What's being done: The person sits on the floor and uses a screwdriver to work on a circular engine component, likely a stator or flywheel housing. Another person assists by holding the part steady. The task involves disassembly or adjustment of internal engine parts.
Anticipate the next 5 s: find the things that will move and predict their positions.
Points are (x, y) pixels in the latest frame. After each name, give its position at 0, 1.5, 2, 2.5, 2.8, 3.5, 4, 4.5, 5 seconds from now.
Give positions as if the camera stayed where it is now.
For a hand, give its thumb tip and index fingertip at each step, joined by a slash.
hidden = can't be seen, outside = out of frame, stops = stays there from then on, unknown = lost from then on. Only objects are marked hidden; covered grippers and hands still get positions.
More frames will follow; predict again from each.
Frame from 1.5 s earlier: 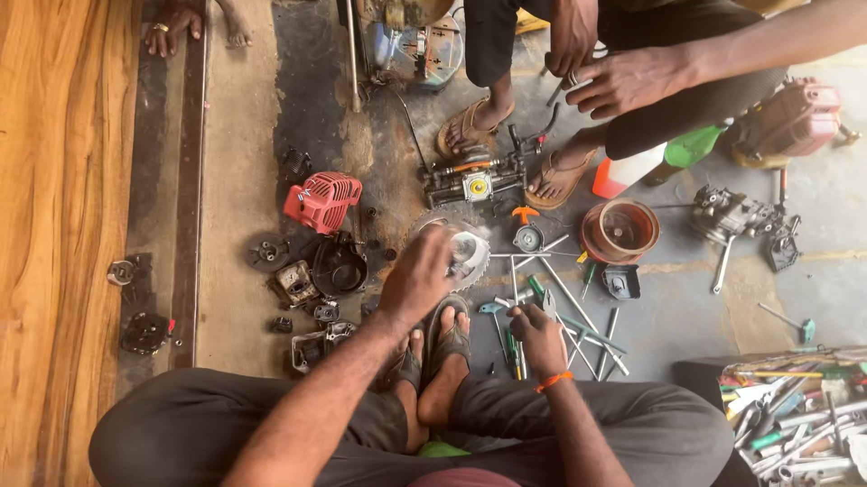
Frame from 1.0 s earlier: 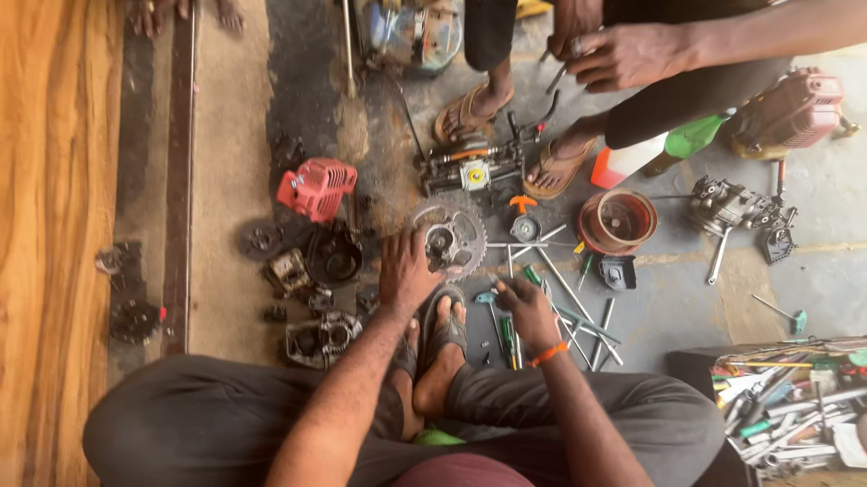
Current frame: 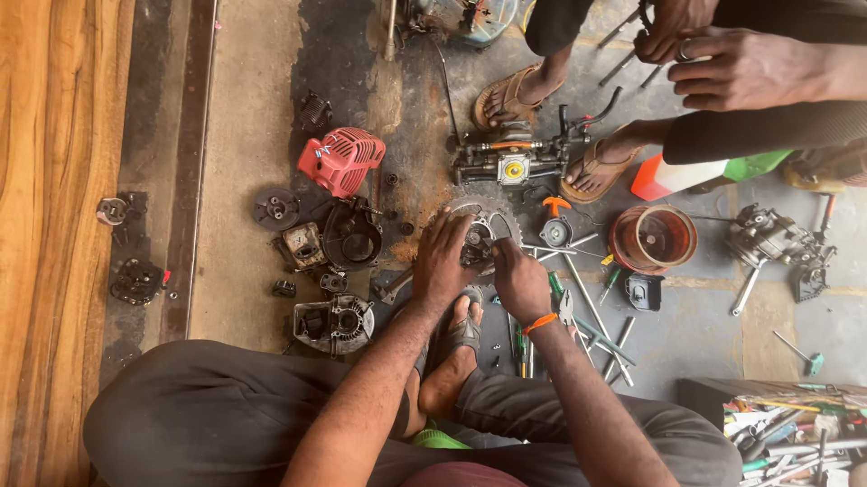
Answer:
small thin metal tool: (488, 243) (485, 252) (486, 250) (485, 250) (495, 269) (491, 240) (492, 266) stops
right hand: (494, 250)/(497, 248) (492, 260)/(497, 260) (493, 255)/(497, 254) (492, 256)/(497, 256) (513, 271)/(512, 267) (500, 247)/(504, 246) (502, 257)/(506, 256) stops

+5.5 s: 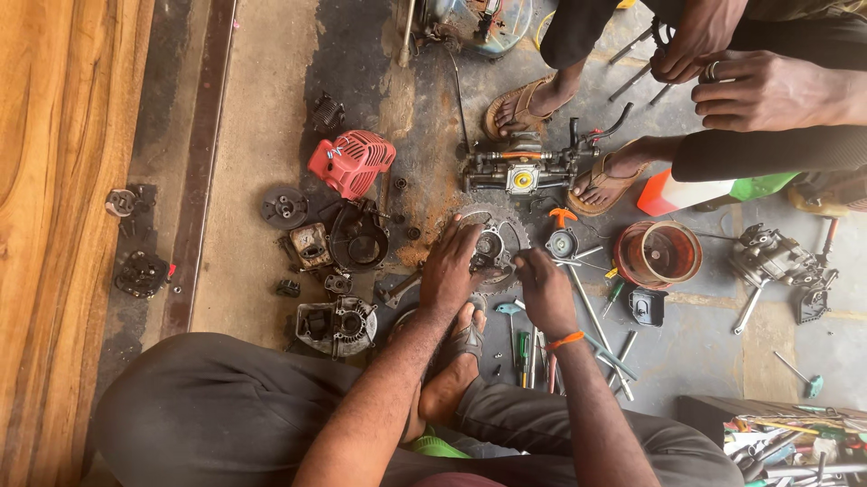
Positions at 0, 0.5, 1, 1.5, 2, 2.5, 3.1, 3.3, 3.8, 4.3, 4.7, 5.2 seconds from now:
small thin metal tool: (509, 264) (492, 250) (494, 264) (483, 260) (507, 260) (503, 269) (505, 254) (509, 253) (509, 260) stops
left hand: (498, 274)/(476, 225) (494, 273)/(477, 225) (491, 280)/(473, 229) (483, 280)/(469, 230) (482, 281)/(469, 229) (500, 282)/(479, 222) (513, 275)/(489, 209) (511, 270)/(489, 219) (514, 270)/(488, 222) (509, 270)/(486, 222) stops
right hand: (519, 261)/(521, 260) (503, 263)/(502, 250) (501, 276)/(498, 261) (498, 275)/(491, 259) (507, 268)/(512, 262) (510, 265)/(514, 260) (515, 259)/(518, 256) (516, 258)/(520, 258) (513, 267)/(519, 268) (512, 264)/(519, 264) (512, 273)/(517, 271) (513, 272)/(518, 268)

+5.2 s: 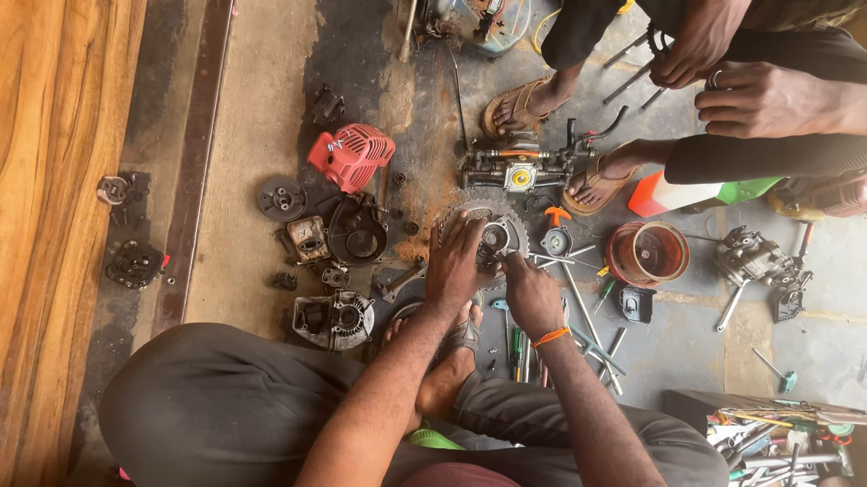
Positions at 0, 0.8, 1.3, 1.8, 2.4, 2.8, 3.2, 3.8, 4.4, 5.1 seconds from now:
round silver engine housing: (489, 241) (488, 241) (489, 239) (484, 242) (489, 244) (488, 245) (487, 245) (487, 242) (482, 233) (473, 224)
left hand: (502, 274)/(478, 218) (495, 269)/(478, 217) (481, 256)/(479, 213) (509, 271)/(475, 216) (503, 269)/(479, 220) (490, 257)/(478, 220) (502, 266)/(476, 221) (495, 266)/(478, 220) (498, 260)/(479, 205) (460, 241)/(479, 186)
right hand: (506, 268)/(510, 264) (505, 265)/(508, 264) (506, 271)/(507, 268) (509, 251)/(513, 250) (511, 263)/(512, 261) (507, 264)/(511, 263) (505, 259)/(508, 258) (503, 271)/(502, 270) (534, 321)/(532, 324) (516, 306)/(512, 304)

